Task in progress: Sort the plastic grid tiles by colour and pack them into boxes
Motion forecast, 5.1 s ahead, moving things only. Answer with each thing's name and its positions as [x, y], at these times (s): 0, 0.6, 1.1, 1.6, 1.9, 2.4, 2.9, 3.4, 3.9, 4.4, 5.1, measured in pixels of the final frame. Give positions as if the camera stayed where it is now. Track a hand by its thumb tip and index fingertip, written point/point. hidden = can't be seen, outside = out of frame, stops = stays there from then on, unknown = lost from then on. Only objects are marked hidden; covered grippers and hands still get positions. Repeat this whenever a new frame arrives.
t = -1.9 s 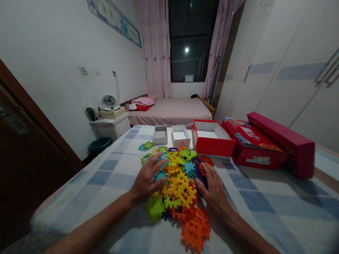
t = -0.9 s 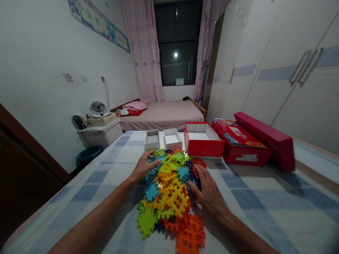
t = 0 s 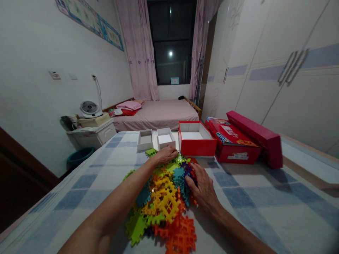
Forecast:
pile of colourful plastic tiles: [163, 193] [163, 192] [162, 199] [161, 190] [169, 192] [170, 190] [177, 190] [176, 190] [170, 186] [177, 192] [169, 186]
yellow window grid tile: hidden hidden hidden hidden [163, 198] [173, 194] [186, 187] [198, 205] [198, 205] outside [191, 173]
bunch of orange grid tiles: [181, 235] [181, 235] [181, 235] [193, 227] [196, 222] [197, 214] [202, 211] [202, 216] [204, 207] [208, 208] [208, 208]
left hand: [181, 153]/[179, 158] [157, 152]/[157, 152] [173, 165]/[174, 159] [186, 235]/[190, 197] [159, 215]/[153, 182] [168, 215]/[167, 190] [176, 178]/[176, 165] [180, 183]/[176, 168] [190, 199]/[189, 177] [179, 189]/[185, 180] [153, 160]/[155, 156]
right hand: [188, 176]/[190, 165] [189, 176]/[190, 165] [190, 175]/[190, 165] [191, 174]/[191, 165] [193, 190]/[193, 167] [196, 192]/[189, 175] [212, 183]/[206, 168] [197, 179]/[195, 166] [198, 195]/[195, 175] outside/[212, 251] [194, 182]/[192, 161]

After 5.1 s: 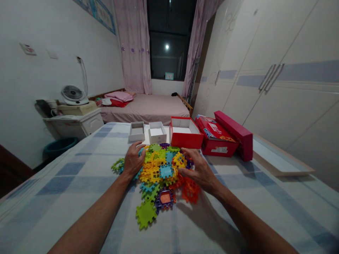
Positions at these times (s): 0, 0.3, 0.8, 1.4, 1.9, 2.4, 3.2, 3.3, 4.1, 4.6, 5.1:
bunch of orange grid tiles: [190, 190] [191, 190] [191, 192] [193, 195] [201, 170] [195, 159] [274, 183] [284, 186] [290, 191] stops
left hand: [145, 150]/[146, 147] [145, 151]/[147, 148] [144, 151]/[146, 148] [145, 151]/[146, 149] [144, 151]/[147, 149] [145, 151]/[147, 149] [145, 152]/[146, 150] [145, 152]/[146, 150] [144, 151]/[146, 149] [144, 150]/[147, 148] [176, 178]/[181, 168]
right hand: [181, 169]/[181, 151] [189, 173]/[189, 163] [192, 182]/[192, 175] [195, 188]/[196, 190] [200, 169]/[199, 163] [194, 156]/[197, 154] unknown

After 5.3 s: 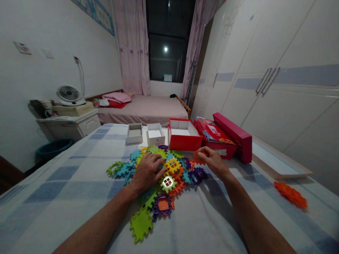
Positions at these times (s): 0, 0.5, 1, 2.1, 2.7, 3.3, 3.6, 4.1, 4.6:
pile of colourful plastic tiles: [158, 175] [155, 178] [153, 176] [151, 179] [150, 180] [150, 180] [150, 180] [151, 177] [152, 174]
bunch of orange grid tiles: [200, 157] [183, 178] [181, 179] [181, 177] [176, 185] [167, 176] [169, 179] [180, 180] [268, 183]
left hand: [165, 168]/[165, 162] [169, 175]/[175, 166] [170, 175]/[175, 164] [164, 169]/[166, 162] [162, 167]/[165, 162] [158, 163]/[162, 159] [158, 163]/[161, 160] [165, 165]/[165, 152] [154, 157]/[154, 147]
right hand: [197, 154]/[197, 155] [180, 177]/[178, 177] [181, 172]/[181, 174] [183, 173]/[183, 171] [177, 187]/[175, 181] [170, 179]/[165, 170] [173, 183]/[169, 171] [185, 186]/[177, 175] [268, 183]/[264, 176]

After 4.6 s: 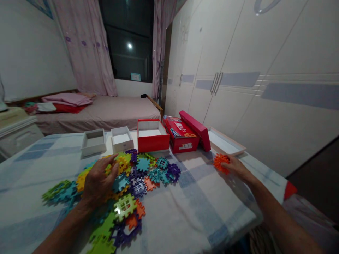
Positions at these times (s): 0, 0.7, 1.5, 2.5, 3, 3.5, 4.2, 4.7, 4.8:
pile of colourful plastic tiles: [117, 185] [120, 189] [118, 189] [118, 189] [118, 192] [119, 191] [116, 193] stops
bunch of orange grid tiles: hidden hidden hidden [157, 169] [149, 185] [150, 185] [147, 164] [154, 164] [151, 163]
left hand: [119, 164]/[118, 154] [129, 172]/[134, 169] [128, 172]/[131, 169] [128, 172]/[131, 168] [138, 169]/[142, 163] [151, 165]/[152, 157] [136, 170]/[140, 167] [145, 166]/[148, 158] [138, 168]/[142, 165]
right hand: [221, 163]/[219, 159] [162, 169]/[159, 160] [158, 164]/[160, 162] [160, 166]/[159, 168] [153, 184]/[152, 182] [155, 187]/[148, 179] [154, 165]/[152, 165] [157, 162]/[156, 162] [155, 161]/[155, 161]

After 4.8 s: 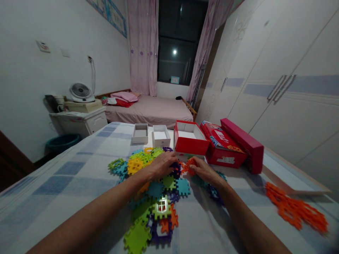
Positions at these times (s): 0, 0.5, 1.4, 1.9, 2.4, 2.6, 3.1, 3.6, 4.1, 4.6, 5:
bunch of orange grid tiles: [188, 167] [181, 167] [173, 160] [238, 179] [274, 199] [264, 190] [270, 201] stops
orange grid tile: hidden hidden hidden [171, 162] [171, 162] [171, 162] [168, 161] [174, 166] [208, 168] [278, 194] hidden
left hand: [173, 167]/[177, 166] [169, 178]/[174, 173] [161, 157]/[164, 151] [161, 157]/[163, 151] [161, 160]/[164, 153] [158, 164]/[163, 154] [148, 168]/[154, 163] [152, 167]/[157, 163] [153, 168]/[157, 165] [153, 169]/[156, 165] [152, 190]/[157, 179]
right hand: [190, 166]/[189, 166] [183, 167]/[182, 164] [174, 158]/[173, 158] [238, 174]/[237, 174] [274, 192]/[276, 188] [257, 183]/[256, 177] [168, 164]/[169, 158] [176, 163]/[178, 162] [209, 165]/[206, 162] [283, 192]/[278, 188] [231, 191]/[225, 183]

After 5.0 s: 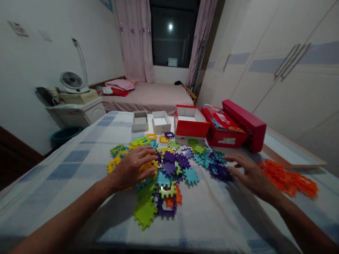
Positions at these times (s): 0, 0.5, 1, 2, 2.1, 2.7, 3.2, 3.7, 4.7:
pile of colourful plastic tiles: [156, 169] [155, 167] [156, 165] [161, 164] [161, 163] stops
small orange tile: [169, 202] [169, 202] [177, 189] [172, 184] [172, 178] [183, 179] [230, 165] [276, 168] hidden
purple frame tile: [167, 206] [169, 198] [177, 191] [174, 186] [177, 179] [193, 167] [245, 158] [286, 161] [226, 172]
left hand: [155, 171]/[159, 161] [165, 183]/[169, 168] [164, 158]/[167, 150] [142, 154]/[143, 148] [145, 157]/[147, 149] [148, 158]/[151, 152] [144, 155]/[148, 150] [145, 154]/[147, 150] [132, 139]/[132, 140]
right hand: [231, 168]/[226, 162] [181, 200]/[174, 182] [177, 196]/[178, 174] [178, 190]/[172, 181] [182, 183]/[175, 175] [189, 174]/[189, 154] [239, 162]/[237, 154] [281, 161]/[279, 163] [224, 173]/[219, 167]

